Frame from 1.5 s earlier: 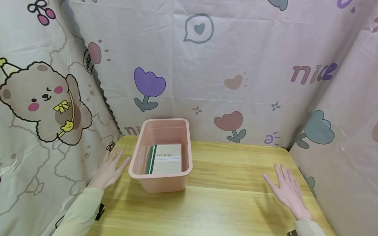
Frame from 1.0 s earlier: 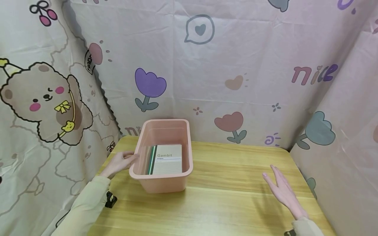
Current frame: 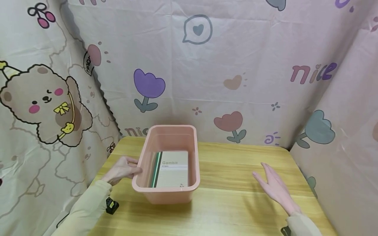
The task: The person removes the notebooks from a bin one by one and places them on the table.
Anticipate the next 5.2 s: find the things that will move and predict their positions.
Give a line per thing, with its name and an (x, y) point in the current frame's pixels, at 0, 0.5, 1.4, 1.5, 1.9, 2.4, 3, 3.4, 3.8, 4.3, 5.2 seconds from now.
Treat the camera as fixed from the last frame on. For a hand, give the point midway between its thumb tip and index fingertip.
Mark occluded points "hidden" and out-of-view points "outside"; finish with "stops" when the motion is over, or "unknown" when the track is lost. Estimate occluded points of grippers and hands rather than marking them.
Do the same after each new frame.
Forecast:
pink plastic bin: (168, 163) (175, 170) (182, 175) stops
beige notebook with dark spine: (173, 171) (178, 178) (184, 184) (184, 184) (184, 184) (184, 184) (184, 184) (184, 184) (184, 184) (184, 183) (184, 179)
left hand: (136, 170) (141, 176) (149, 182) stops
right hand: (257, 169) (242, 162) (206, 143) (199, 142) (179, 144) (171, 149) (171, 161) (171, 167) (170, 169) (170, 170) (168, 163)

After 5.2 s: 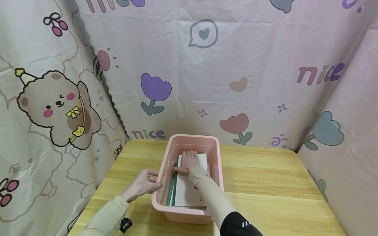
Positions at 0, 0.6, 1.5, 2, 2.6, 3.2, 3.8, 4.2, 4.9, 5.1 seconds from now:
beige notebook with dark spine: (191, 180) (192, 175) (203, 139) (237, 140) (248, 162) (248, 176) stops
right hand: (175, 165) (175, 159) (183, 119) (214, 122) (230, 146) (231, 160) (229, 155) (229, 151) (225, 144) (219, 142)

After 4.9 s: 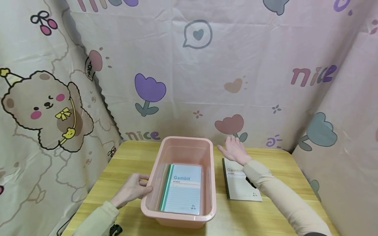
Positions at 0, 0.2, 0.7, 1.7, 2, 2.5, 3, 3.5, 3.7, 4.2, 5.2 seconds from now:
right hand: (220, 146) (214, 143) (188, 143) (169, 154) (170, 160) (169, 171) (170, 175) (169, 174) (169, 173) (166, 173) (169, 166)

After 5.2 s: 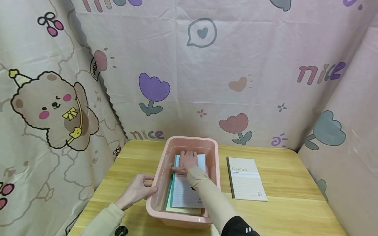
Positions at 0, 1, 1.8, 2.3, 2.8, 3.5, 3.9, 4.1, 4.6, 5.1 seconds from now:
light blue notebook: (188, 181) (189, 169) (201, 149) (232, 150) (264, 163) (283, 179) (283, 177) (282, 178) (281, 182) (281, 182)
right hand: (173, 165) (169, 150) (178, 131) (209, 132) (242, 146) (262, 163) (264, 162) (264, 159) (262, 159) (257, 156)

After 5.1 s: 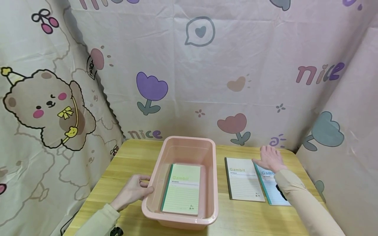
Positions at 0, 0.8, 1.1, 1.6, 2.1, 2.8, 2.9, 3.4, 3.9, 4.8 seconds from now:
right hand: (255, 157) (240, 151) (229, 146) (208, 145) (188, 147) (170, 150) (168, 152) (168, 159) (168, 170) (170, 174)

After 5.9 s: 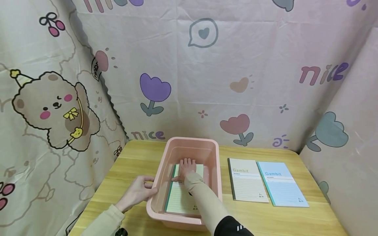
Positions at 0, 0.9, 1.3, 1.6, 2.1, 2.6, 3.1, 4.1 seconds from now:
light green notebook: (187, 189) (188, 187) (189, 185) (190, 181) (192, 171) (194, 158) (213, 151) (258, 183)
right hand: (173, 174) (173, 170) (175, 167) (174, 163) (174, 152) (174, 137) (191, 127) (236, 162)

